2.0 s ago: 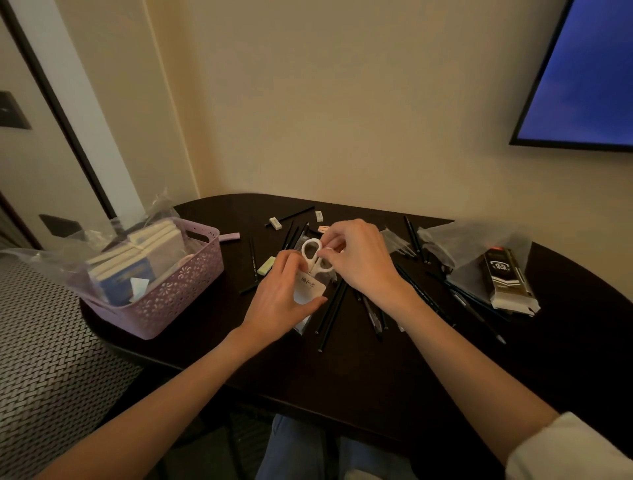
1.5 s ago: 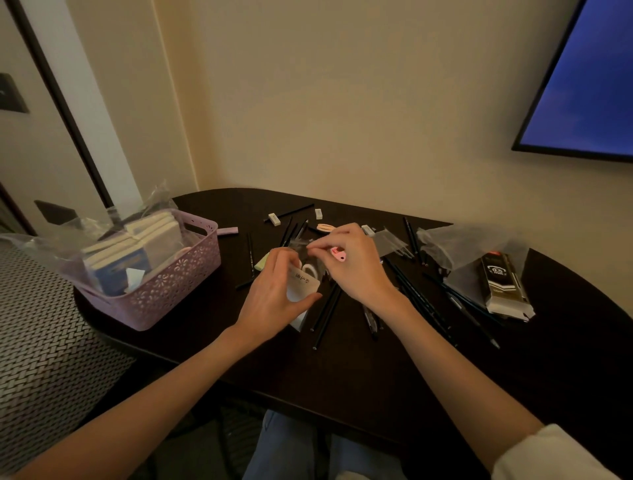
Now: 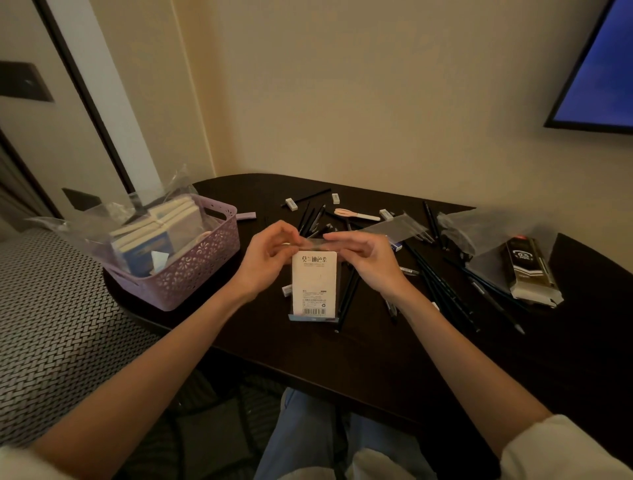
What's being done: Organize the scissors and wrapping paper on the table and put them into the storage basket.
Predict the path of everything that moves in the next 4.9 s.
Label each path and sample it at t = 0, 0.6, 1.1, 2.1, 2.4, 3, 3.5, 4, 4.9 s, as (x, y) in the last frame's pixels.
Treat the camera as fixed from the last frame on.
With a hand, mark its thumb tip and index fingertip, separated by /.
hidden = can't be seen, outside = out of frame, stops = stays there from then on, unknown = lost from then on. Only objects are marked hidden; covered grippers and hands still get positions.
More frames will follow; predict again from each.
white scissors: hidden hidden hidden hidden hidden (267, 249) (223, 243) (183, 236) (182, 242)
clear sleeve with white card and blue header: (315, 283) (314, 292) (317, 294) (318, 296) (319, 301) (267, 253) (208, 195) (180, 224) (177, 244)
left hand: (296, 247)/(302, 238) (295, 251)/(304, 248) (299, 239)/(299, 231) (309, 260)/(311, 256) (313, 262)/(312, 261) (265, 254)/(245, 213) (214, 222)/(196, 175) (187, 214)/(188, 204) (161, 249)/(155, 233)
right hand: (340, 249)/(326, 234) (327, 245)/(323, 241) (323, 252)/(320, 249) (332, 263)/(325, 257) (334, 267)/(326, 255) (293, 227)/(289, 217) (238, 185)/(233, 185) (216, 201)/(206, 176) (206, 218)/(208, 225)

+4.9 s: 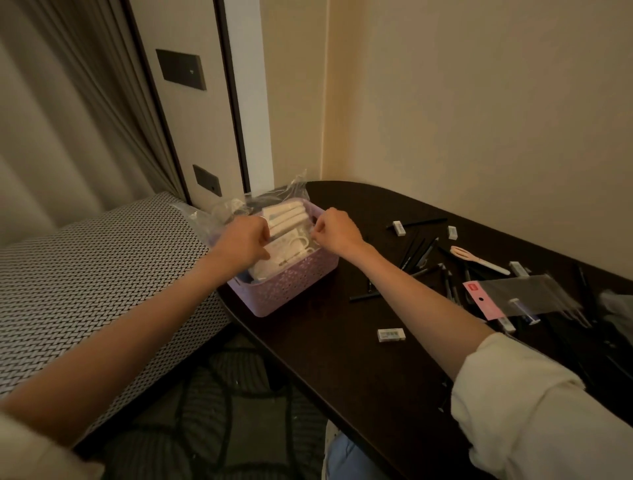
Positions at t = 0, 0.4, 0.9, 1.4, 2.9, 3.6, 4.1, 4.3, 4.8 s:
clear sleeve with pink header: (518, 297) (518, 297) (518, 297) (518, 297) (515, 291) (390, 294) (373, 296) (382, 284) (384, 272)
left hand: (268, 255)/(265, 237) (256, 263)/(269, 257) (277, 252)/(284, 240) (411, 278)/(418, 244) (497, 314)/(493, 279) (424, 326)/(412, 251) (407, 314)/(399, 258) (413, 300)/(405, 245) (412, 286)/(402, 236)
right hand: (314, 231)/(314, 239) (309, 236)/(301, 236) (323, 231)/(310, 230) (502, 284)/(497, 260) (555, 298)/(591, 284) (450, 294)/(443, 287) (438, 278)/(430, 280) (468, 263)/(467, 251) (453, 252)/(458, 253)

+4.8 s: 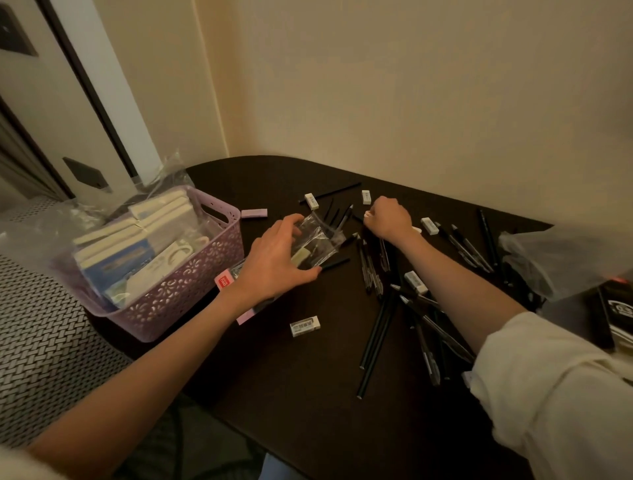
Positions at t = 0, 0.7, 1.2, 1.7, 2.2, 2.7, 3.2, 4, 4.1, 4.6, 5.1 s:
pink scissors with white blade cap: (388, 222) (380, 188) (389, 236) (358, 247) (373, 233) (373, 225) (377, 222) (379, 222) (379, 221) (356, 245) (344, 269)
clear sleeve with pink header: (292, 257) (285, 270) (279, 299) (287, 307) (299, 295) (297, 329) (306, 332) (309, 339) (309, 339) (307, 344) (316, 366)
left hand: (322, 267)/(304, 213) (318, 276)/(303, 220) (318, 296)/(310, 239) (325, 305)/(324, 232) (327, 301)/(298, 217) (324, 270)/(317, 259) (316, 268)/(323, 268) (317, 273)/(322, 275) (319, 273)/(323, 278) (322, 274)/(331, 274) (326, 257)/(337, 266)
right hand: (367, 218)/(373, 218) (401, 168)/(390, 181) (435, 229)/(422, 222) (398, 257)/(392, 240) (411, 252)/(417, 230) (417, 243)/(420, 219) (426, 240)/(425, 218) (432, 231)/(422, 218) (432, 230)/(420, 220) (405, 243)/(390, 244) (383, 256)/(372, 250)

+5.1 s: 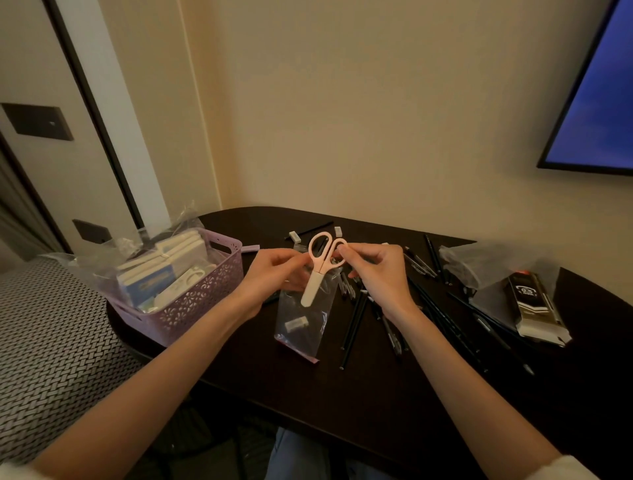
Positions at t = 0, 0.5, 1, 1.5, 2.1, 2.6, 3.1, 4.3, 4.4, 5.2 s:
pink scissors with white blade cap: (320, 267) (313, 276) (319, 277) (321, 276) (318, 289) (316, 319) (314, 308) (321, 330) (321, 326) (317, 307)
clear sleeve with pink header: (305, 311) (315, 309) (306, 308) (306, 308) (312, 309) (309, 315) (314, 308) (319, 332) (320, 332) (315, 303)
left hand: (307, 256)/(315, 261) (304, 254)/(317, 257) (306, 261)/(316, 255) (310, 268)/(319, 263) (311, 253)/(317, 255) (311, 260)/(317, 261) (304, 249)/(312, 247) (317, 277)/(317, 270) (318, 282)/(317, 275) (302, 294)/(309, 288)
right hand: (342, 247)/(335, 244) (327, 257)/(323, 248) (333, 256)/(327, 248) (333, 253)/(328, 241) (326, 264)/(331, 260) (326, 277)/(328, 273) (326, 278)/(323, 279) (323, 280)/(322, 279) (324, 280)/(323, 278) (335, 274)/(331, 262)

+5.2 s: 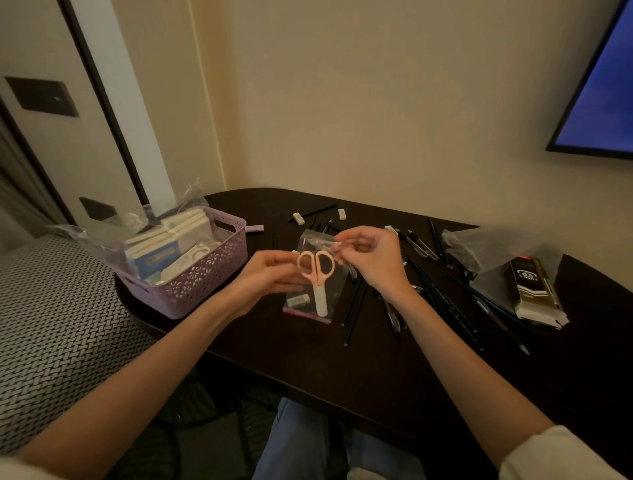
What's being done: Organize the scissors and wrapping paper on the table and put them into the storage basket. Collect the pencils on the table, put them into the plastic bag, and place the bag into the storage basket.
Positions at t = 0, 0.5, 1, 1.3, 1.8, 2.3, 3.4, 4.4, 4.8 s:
pink scissors with white blade cap: (318, 281) (268, 230) (204, 219) (199, 234) (190, 251) (192, 258) (195, 254) stops
clear sleeve with pink header: (316, 277) (265, 233) (209, 222) (198, 239) (192, 254) (193, 260) (187, 258) stops
frosted plastic bag: (482, 248) (482, 248) (482, 248) (482, 248) (482, 248) (482, 248) (482, 248) (408, 223) (368, 236)
left hand: (304, 270)/(311, 265) (250, 248)/(255, 238) (178, 246)/(183, 248) (188, 252)/(184, 243) (186, 258)/(179, 273) (183, 257)/(173, 279) (369, 274)/(370, 256) (418, 230)/(392, 191) (388, 213)/(376, 204)
right hand: (337, 252)/(334, 240) (304, 207)/(311, 191) (219, 180)/(224, 191) (215, 218)/(213, 216) (206, 236)/(206, 235) (209, 227)/(210, 212) (449, 272)/(452, 257) (428, 211)/(426, 181) (405, 222)/(395, 187)

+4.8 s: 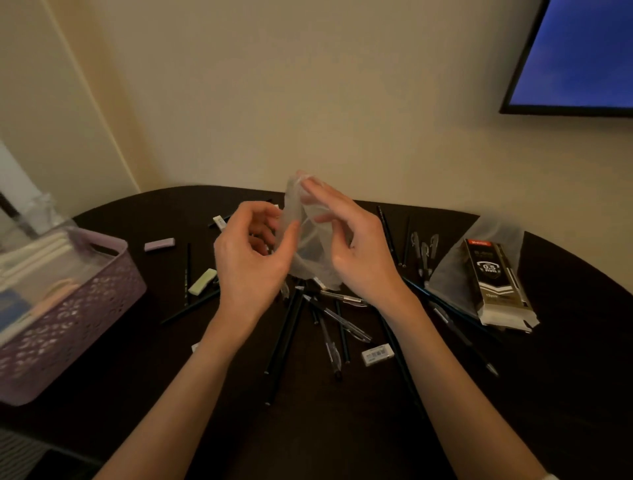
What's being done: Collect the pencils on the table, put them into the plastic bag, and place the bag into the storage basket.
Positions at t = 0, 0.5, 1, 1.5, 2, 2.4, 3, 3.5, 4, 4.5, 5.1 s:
frosted plastic bag: (312, 233) (259, 255) (156, 372) (145, 379) (143, 376) (145, 360) (212, 304) (187, 318) (191, 309) (141, 362) (130, 371)
pair of dark pencils: (284, 341) (284, 341) (284, 341) (286, 337) (284, 340) (278, 377) (291, 276) (250, 350) (214, 336) (192, 349) (192, 360)
left hand: (298, 221)/(283, 209) (218, 245)/(209, 231) (172, 327)/(166, 334) (161, 334)/(157, 339) (162, 332)/(156, 338) (154, 313)/(152, 316) (171, 308)/(168, 309) (126, 322)/(122, 313) (116, 328)/(117, 319) (153, 327)/(145, 305) (143, 325)/(162, 308)
right hand: (329, 228)/(308, 181) (291, 265)/(263, 221) (293, 332)/(266, 343) (293, 342)/(281, 338) (287, 347)/(256, 333) (281, 381)/(257, 374) (284, 248)/(259, 287) (240, 313)/(217, 355) (187, 346)/(183, 341) (175, 356)/(165, 348) (192, 389)/(162, 360)

